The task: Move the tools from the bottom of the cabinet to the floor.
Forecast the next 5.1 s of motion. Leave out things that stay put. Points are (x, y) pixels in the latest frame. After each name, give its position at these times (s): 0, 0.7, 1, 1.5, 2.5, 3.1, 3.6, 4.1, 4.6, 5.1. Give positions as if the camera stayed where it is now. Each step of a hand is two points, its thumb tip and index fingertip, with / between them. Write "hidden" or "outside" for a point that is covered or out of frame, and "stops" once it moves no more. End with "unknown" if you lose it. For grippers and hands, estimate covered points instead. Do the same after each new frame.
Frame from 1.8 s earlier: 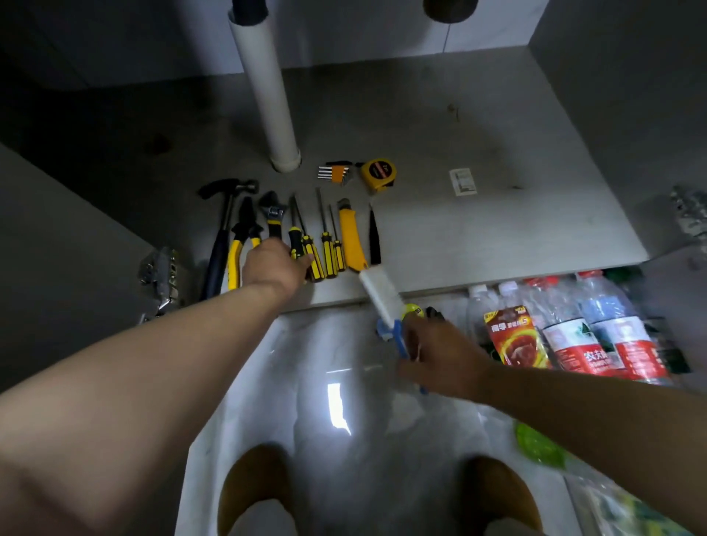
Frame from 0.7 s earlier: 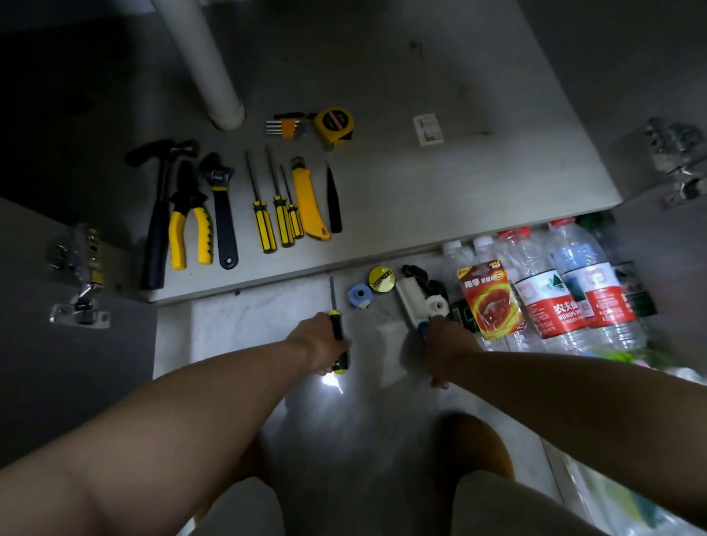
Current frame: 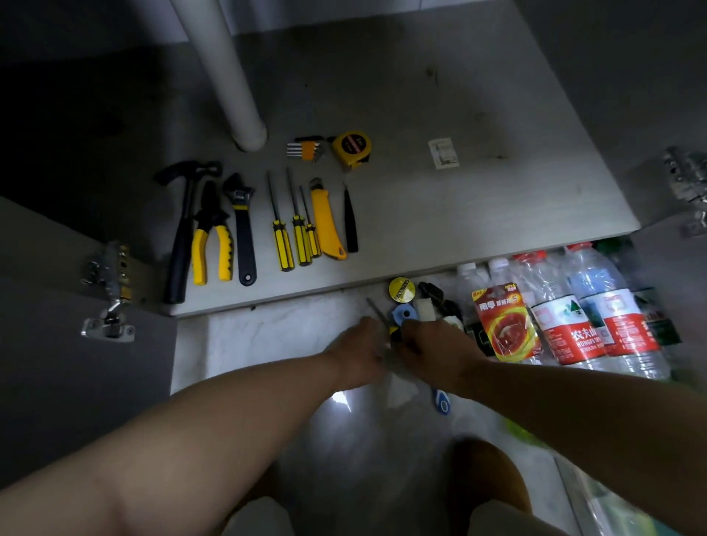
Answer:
large black and yellow screwdriver: (391, 328) (389, 345) stops
black-handled claw hammer: (184, 227) (183, 206) (192, 216) (293, 197) (360, 383) (381, 359) (366, 359) stops
yellow-handled pliers: (211, 229) (211, 229) (211, 229) (211, 229) (229, 263) (318, 377) (334, 358) stops
yellow striped screwdriver: (279, 228) (279, 228) (279, 228) (279, 228) (279, 228) (279, 228) (279, 228) (279, 228) (278, 239) (292, 371)
yellow utility knife: (326, 220) (326, 220) (326, 220) (326, 220) (326, 220) (326, 220) (326, 220) (326, 220) (330, 215) (355, 376)
left hand: (383, 356)/(378, 340) (211, 250)/(182, 231) (206, 236)/(190, 241) (289, 229)/(295, 214) (253, 258)/(227, 257) (337, 363)/(326, 378) (331, 360)/(324, 358) (285, 249)/(276, 235) (291, 259)/(282, 248) (295, 395)/(293, 373)
right hand: (392, 339)/(407, 351) (305, 265)/(308, 270) (292, 258)/(295, 267) (280, 189)/(277, 203) (313, 373)/(331, 382) (357, 352)/(369, 340) (364, 366)/(368, 371) (343, 238)/(348, 225) (319, 245)/(346, 238) (346, 397)/(360, 391)

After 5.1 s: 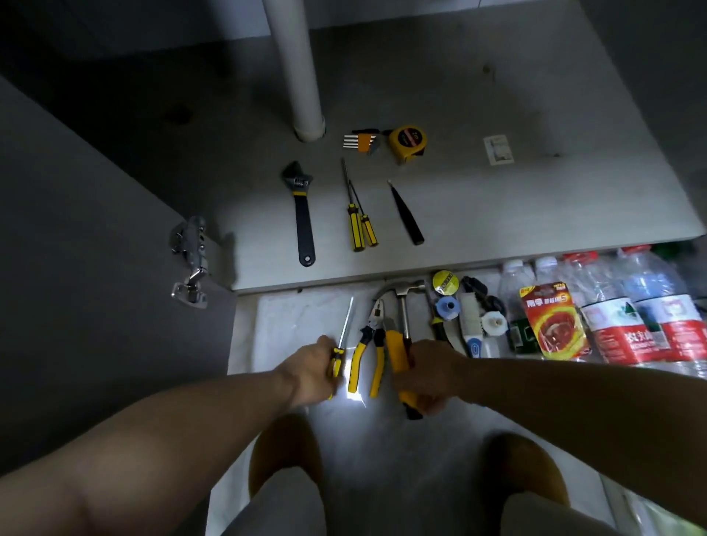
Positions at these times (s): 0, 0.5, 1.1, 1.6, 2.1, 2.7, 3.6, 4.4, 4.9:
yellow striped screwdriver: (339, 350) (323, 343) stops
yellow utility knife: (399, 360) (395, 347) stops
adjustable wrench: (302, 213) (302, 213) (302, 206) (307, 248) (332, 363) (348, 336) (348, 329) stops
black tweezers: (407, 214) (407, 214) (403, 208) (415, 264) (448, 383) (438, 356) (430, 353) stops
long yellow striped screwdriver: (352, 210) (352, 210) (352, 210) (352, 210) (352, 210) (352, 210) (351, 211) (299, 341) (307, 338)
small yellow striped screwdriver: (366, 219) (366, 219) (366, 219) (366, 219) (366, 219) (366, 219) (366, 219) (418, 356) (421, 361)
left hand: (339, 374)/(337, 353) (317, 347)/(314, 339) (313, 230)/(292, 217) (305, 271)/(297, 266) (328, 388)/(318, 389) (348, 367)/(348, 348) (357, 227)/(340, 223) (307, 348)/(293, 351) (311, 345)/(303, 339)
right hand: (390, 379)/(403, 375) (393, 355)/(405, 340) (407, 227)/(423, 214) (416, 286)/(430, 282) (445, 401)/(455, 396) (437, 377)/(446, 366) (388, 240)/(398, 226) (421, 372)/(429, 371) (411, 352)/(427, 360)

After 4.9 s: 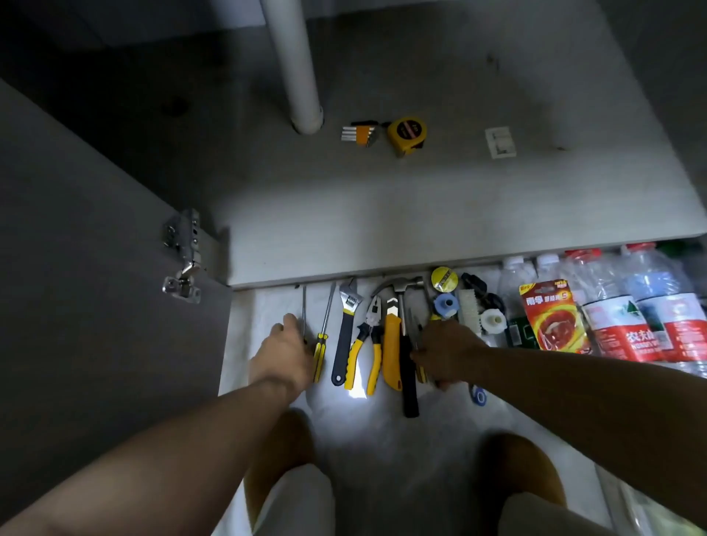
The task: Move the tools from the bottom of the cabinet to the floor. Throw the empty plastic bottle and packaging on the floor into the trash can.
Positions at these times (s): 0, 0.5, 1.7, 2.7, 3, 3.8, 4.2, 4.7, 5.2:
hex key set in orange holder: (360, 134) (360, 134) (340, 248) (281, 304) stops
yellow tape measure: (407, 134) (407, 134) (394, 157) (334, 351) (322, 343) (278, 352) (296, 410) hidden hidden
left hand: (307, 342)/(300, 336) (371, 209)/(382, 174) (341, 253)/(343, 248) (279, 317)/(273, 298) (287, 322)/(287, 322) (297, 343)/(286, 350) (530, 253)/(508, 258) (639, 327)/(622, 332) (578, 320)/(588, 326)
right hand: (408, 350)/(425, 359) (436, 207)/(437, 198) (392, 199)/(393, 150) (327, 364)/(339, 340) (326, 361)/(328, 332) (408, 370)/(397, 334) (686, 297)/(679, 279) (651, 368)/(670, 343) (616, 359)/(636, 345)

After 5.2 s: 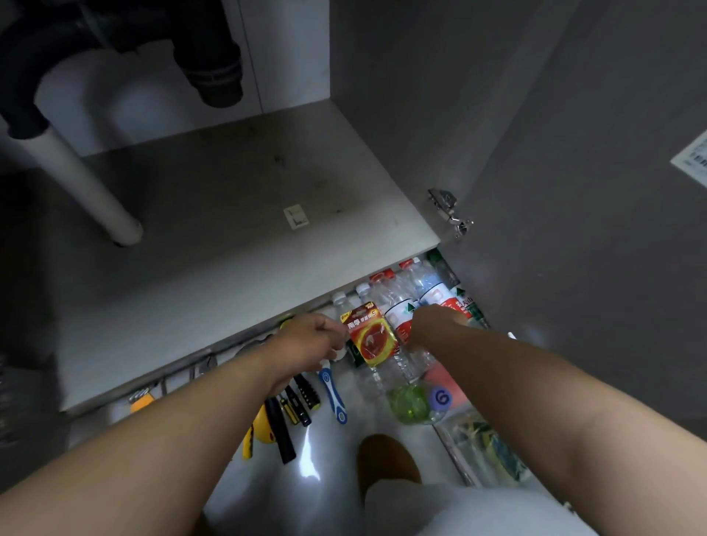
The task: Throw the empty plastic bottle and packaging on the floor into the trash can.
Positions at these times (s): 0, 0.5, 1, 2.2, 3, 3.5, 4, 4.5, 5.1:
red and yellow battery packaging: (370, 335) (370, 335) (367, 333) (619, 322) outside outside stops
red-capped clear water bottle: (400, 313) (403, 313) (320, 307) (574, 327) outside outside outside outside hidden
left hand: (342, 333)/(349, 335) (363, 315)/(360, 323) (344, 312)/(324, 306) (682, 384)/(614, 351) outside outside outside outside (411, 352)/(413, 356)
right hand: (409, 346)/(421, 331) (387, 306)/(424, 304) (365, 343)/(371, 335) (615, 398)/(644, 333) outside outside outside outside (596, 422)/(576, 421)

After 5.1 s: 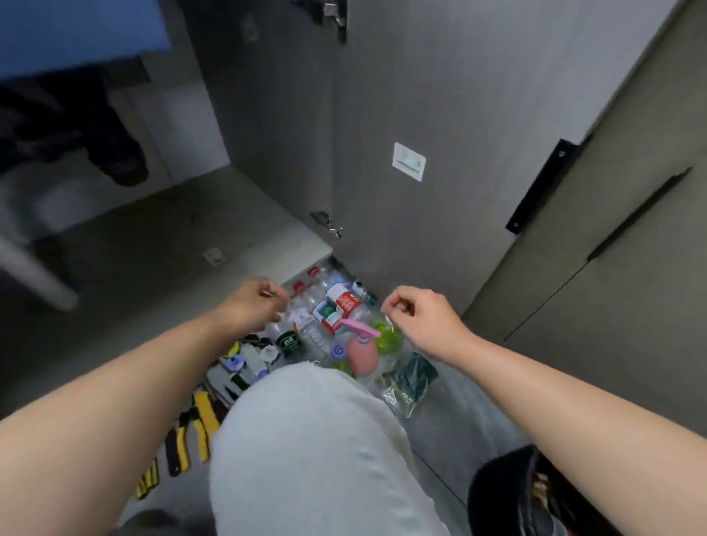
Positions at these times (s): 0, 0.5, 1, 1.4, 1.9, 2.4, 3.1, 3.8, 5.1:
red-capped clear water bottle: (340, 295) (330, 289) (329, 283) (257, 304) (192, 343) (206, 297) (527, 388) (575, 422) outside
white-capped bottle with dark green label: (287, 340) (287, 340) (287, 340) (287, 342) (286, 343) (281, 316) (564, 381) (573, 484) (563, 502)
left hand: (282, 305)/(285, 308) (268, 339)/(274, 340) (286, 322)/(292, 323) (270, 286)/(276, 294) (214, 334)/(194, 340) (229, 287)/(206, 284) (564, 372)/(513, 336) (567, 416)/(537, 358) (501, 401)/(508, 400)
right hand: (394, 313)/(383, 316) (331, 311)/(345, 290) (329, 287)/(350, 280) (276, 307)/(282, 307) (273, 352)/(292, 331) (264, 301)/(270, 306) (551, 371)/(535, 357) (580, 500)/(592, 459) outside/(555, 526)

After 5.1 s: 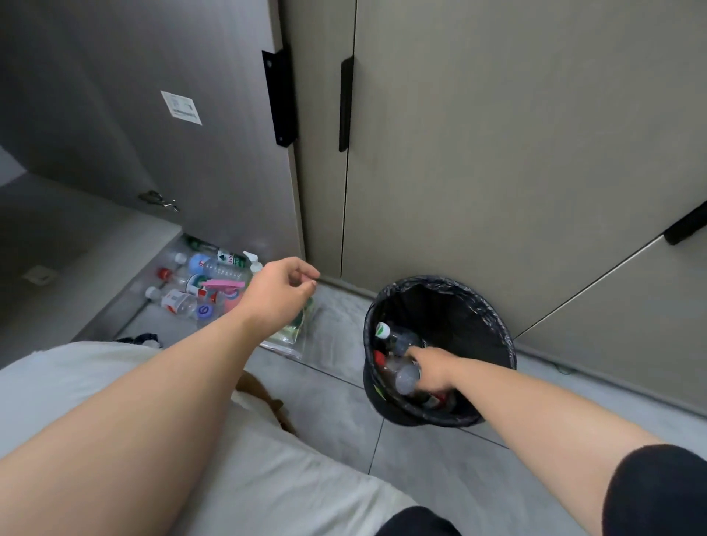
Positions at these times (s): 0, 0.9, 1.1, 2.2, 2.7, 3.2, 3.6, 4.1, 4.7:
white-capped bottle with white and orange label: (177, 303) (177, 303) (178, 304) (141, 367) (115, 339) (189, 216) (331, 275) (344, 285) (403, 280)
red-capped clear water bottle: (194, 285) (194, 285) (194, 285) (189, 300) (148, 277) (213, 197) (406, 288) (429, 360) (429, 360)
left hand: (310, 280)/(317, 278) (126, 320)/(135, 319) (131, 328)/(135, 323) (103, 331)/(135, 340) (72, 294)/(101, 313) (165, 171)/(151, 176) (348, 258)/(329, 241) (355, 271)/(338, 249) (358, 271)/(353, 251)
right hand: (410, 387)/(407, 362) (185, 274)/(190, 277) (172, 305)/(183, 297) (178, 313)/(195, 293) (121, 275)/(141, 281) (204, 215)/(204, 186) (381, 278)/(388, 264) (415, 315)/(417, 298) (391, 292)/(393, 253)

